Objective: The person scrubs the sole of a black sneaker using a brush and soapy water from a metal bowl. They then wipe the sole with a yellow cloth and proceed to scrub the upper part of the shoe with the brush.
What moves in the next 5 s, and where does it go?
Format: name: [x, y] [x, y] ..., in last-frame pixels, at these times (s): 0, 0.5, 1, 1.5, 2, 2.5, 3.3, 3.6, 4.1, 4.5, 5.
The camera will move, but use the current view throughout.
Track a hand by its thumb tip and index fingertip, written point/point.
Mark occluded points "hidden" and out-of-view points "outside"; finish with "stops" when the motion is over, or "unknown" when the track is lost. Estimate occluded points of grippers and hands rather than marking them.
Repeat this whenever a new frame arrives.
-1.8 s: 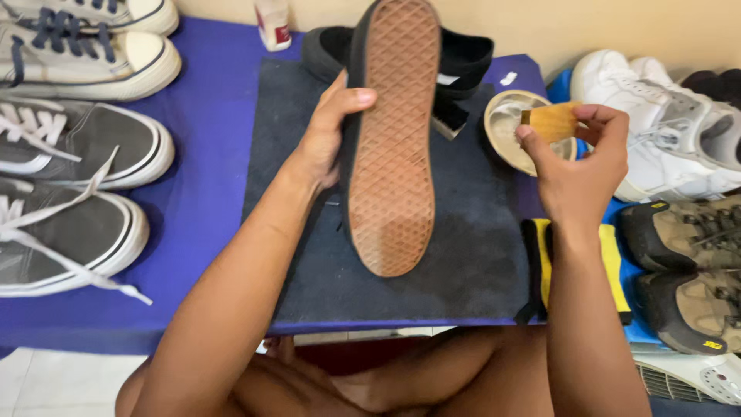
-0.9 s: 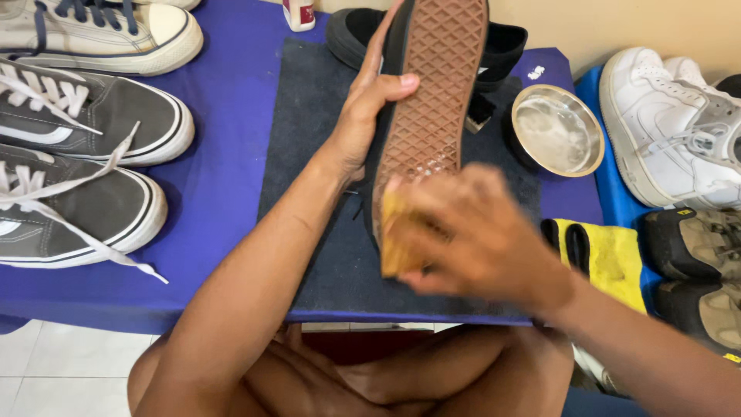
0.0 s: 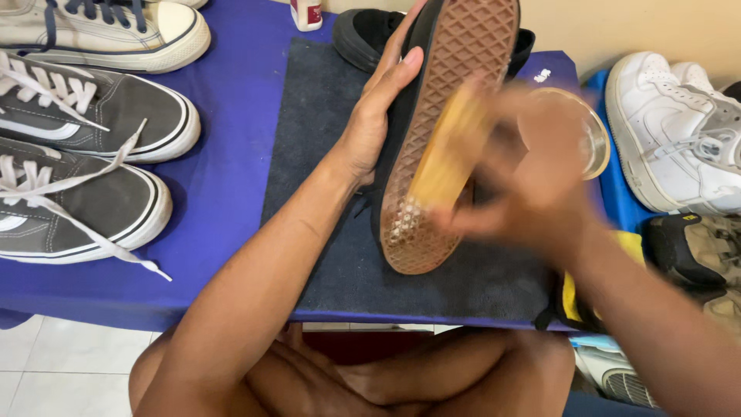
black sneaker with brown waffle sole: [438, 110] [427, 146] [443, 108] [389, 113] [401, 115] [410, 117] stops
yellow wooden brush with white bristles: [449, 148] [466, 83] [426, 179] [468, 160] [461, 151] stops
wooden brush with black bristles: [482, 109] [482, 109] [482, 109] [482, 109] [482, 109] [533, 104] [499, 208] [488, 218] [595, 128] [579, 131] [655, 93]
left hand: [415, 54]/[427, 4] [427, 60]/[436, 9] [409, 55]/[421, 9] [342, 27]/[395, 27] [363, 35]/[398, 6] [373, 41]/[402, 2] [377, 44]/outside [379, 46]/[406, 5] [379, 45]/[407, 4] [374, 46]/[412, 26] [374, 45]/[412, 22]
right hand: [427, 204]/[448, 125] [418, 142]/[467, 55] [401, 226]/[422, 172] [449, 183]/[485, 145] [479, 117]/[520, 75] [541, 98]/[578, 55] [479, 225]/[492, 180] [449, 244]/[491, 183] [562, 135]/[598, 110] [553, 137]/[590, 109] [710, 89]/[638, 88]

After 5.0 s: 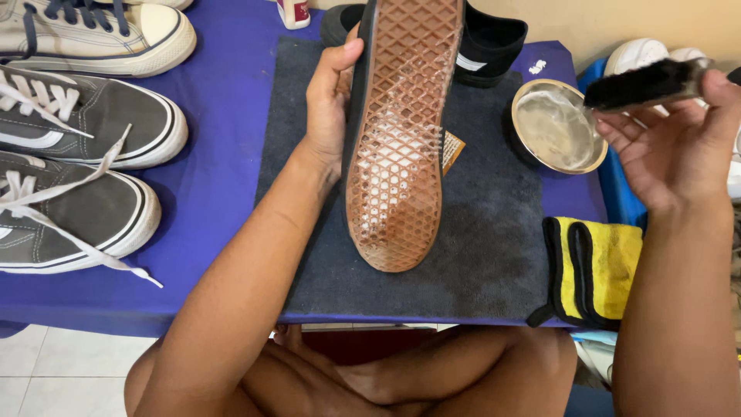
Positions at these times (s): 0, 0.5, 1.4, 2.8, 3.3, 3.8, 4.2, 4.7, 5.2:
wooden brush with black bristles: [646, 87] [635, 103] [601, 131] [422, 152] [449, 42] [397, 175] [391, 195] [422, 119] [403, 268]
left hand: [358, 45]/[396, 20] [360, 45]/[399, 24] [368, 51]/[399, 15] [385, 52]/outside [387, 56]/outside [382, 54]/[386, 1] [391, 54]/[391, 4] [391, 54]/[394, 5] [385, 48]/[388, 4]
right hand: [706, 80]/[634, 80] [691, 94]/[637, 90] [575, 131]/[660, 108] [419, 208]/[413, 151] [436, 64]/[484, 1] [385, 226]/[381, 174] [378, 247]/[372, 194] [384, 187]/[407, 116] [404, 320]/[393, 281]

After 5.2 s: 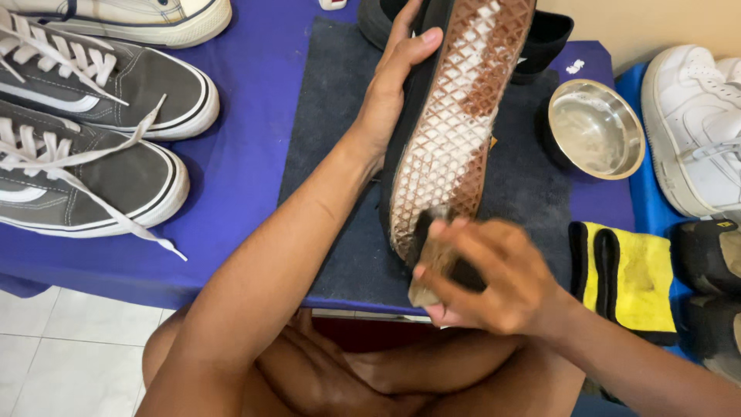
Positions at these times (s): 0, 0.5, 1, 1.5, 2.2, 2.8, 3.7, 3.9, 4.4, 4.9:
wooden brush with black bristles: [433, 261] [467, 231] [505, 206] [448, 270] [408, 266] [454, 189] [488, 233] [474, 246] [458, 258] [439, 268]
left hand: [431, 35]/outside [435, 40]/outside [437, 45]/outside [435, 41]/outside [428, 36]/[437, 3] [431, 39]/[434, 7] [429, 44]/[431, 33] [434, 42]/[434, 37] [443, 52]/[436, 17] [443, 54]/[435, 17]
right hand: [430, 313]/[420, 273] [463, 290]/[450, 240] [472, 253]/[506, 207] [442, 311]/[435, 282] [393, 288]/[388, 283] [423, 243]/[437, 199] [449, 260]/[490, 229] [433, 288]/[473, 243] [428, 291]/[455, 258] [411, 311]/[433, 272]

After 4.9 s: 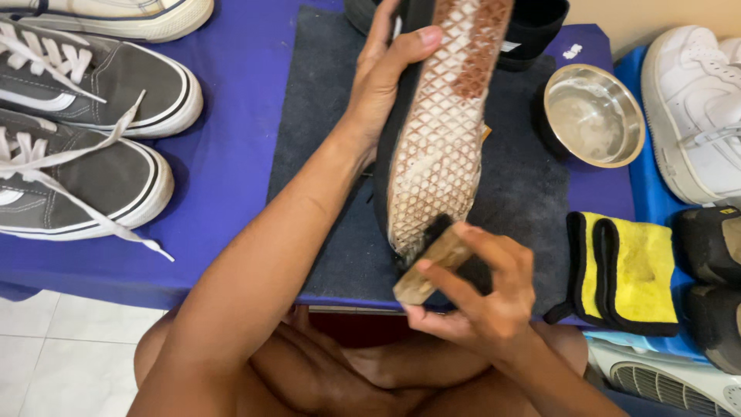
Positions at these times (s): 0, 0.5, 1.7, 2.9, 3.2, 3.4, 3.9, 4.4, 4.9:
black sneaker with brown waffle sole: [440, 110] [440, 110] [440, 115] [427, 104] [440, 112] [430, 111] [418, 151] [393, 159] [418, 172]
wooden brush with black bristles: [432, 262] [476, 244] [442, 205] [458, 142] [532, 33] [498, 50] [483, 85] [421, 132] [520, 44]
left hand: [432, 36]/outside [437, 30]/[428, 6] [433, 40]/outside [415, 16]/outside [423, 27]/outside [415, 20]/outside [409, 40]/[438, 23] [413, 37]/outside [449, 46]/[495, 29]
right hand: [404, 306]/[426, 266] [436, 262]/[479, 242] [422, 241]/[422, 223] [443, 194]/[435, 137] [491, 103]/[516, 8] [470, 111]/[490, 2] [454, 152]/[489, 63] [400, 188]/[412, 112] [459, 105]/outside

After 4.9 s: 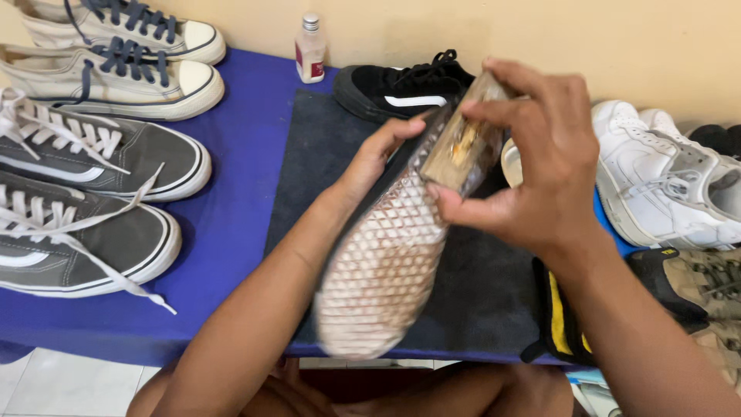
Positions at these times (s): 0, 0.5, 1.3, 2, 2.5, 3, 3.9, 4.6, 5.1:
black sneaker with brown waffle sole: [399, 226] [399, 250] [399, 256] [399, 256] [397, 259] stops
wooden brush with black bristles: [465, 137] [472, 228] [526, 170] [521, 200] [475, 180] [491, 220] [459, 271] [496, 198] [473, 210]
left hand: [419, 127]/[454, 113] [449, 181]/[475, 155] [444, 174]/[472, 159] [441, 177]/[473, 156] [439, 174]/[467, 159] [442, 179]/[475, 162] [445, 179]/[474, 162] [450, 180]/[478, 162] [452, 182]/[477, 166]
right hand: [425, 178]/[472, 106] [446, 263]/[491, 218] [490, 187]/[547, 157] [496, 226]/[546, 181] [450, 203]/[482, 162] [460, 259]/[504, 202] [434, 336]/[468, 264] [459, 217]/[511, 186] [447, 227]/[492, 195]

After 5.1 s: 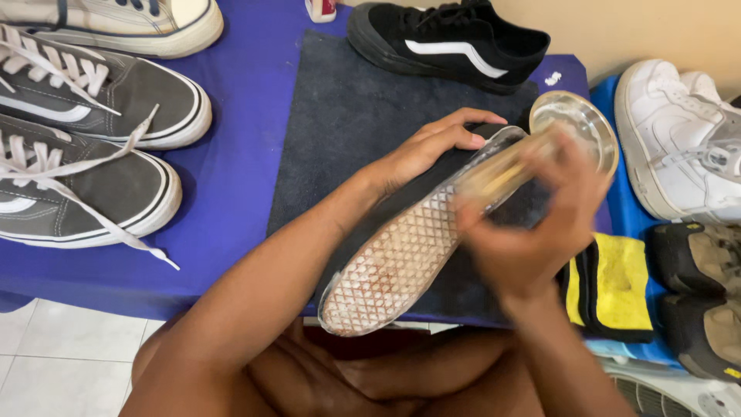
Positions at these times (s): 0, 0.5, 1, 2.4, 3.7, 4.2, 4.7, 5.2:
black sneaker with brown waffle sole: [415, 227] [420, 218] [424, 203] [416, 214] [414, 225] stops
wooden brush with black bristles: [505, 171] [346, 316] [380, 258] [409, 282] [499, 196] [460, 222] [538, 188] [576, 131]
left hand: [478, 141]/[505, 125] [478, 137]/[503, 121] [475, 136]/[501, 120] [475, 134]/[501, 121] [473, 137]/[502, 120] [470, 134]/[500, 118] [463, 130]/[496, 113] [464, 130]/[495, 115]
right hand: [473, 190]/[529, 155] [329, 366]/[358, 321] [349, 320]/[381, 261] [377, 332]/[408, 277] [463, 235]/[528, 186] [433, 271]/[478, 207] [531, 219]/[580, 166] [558, 137]/[594, 140]

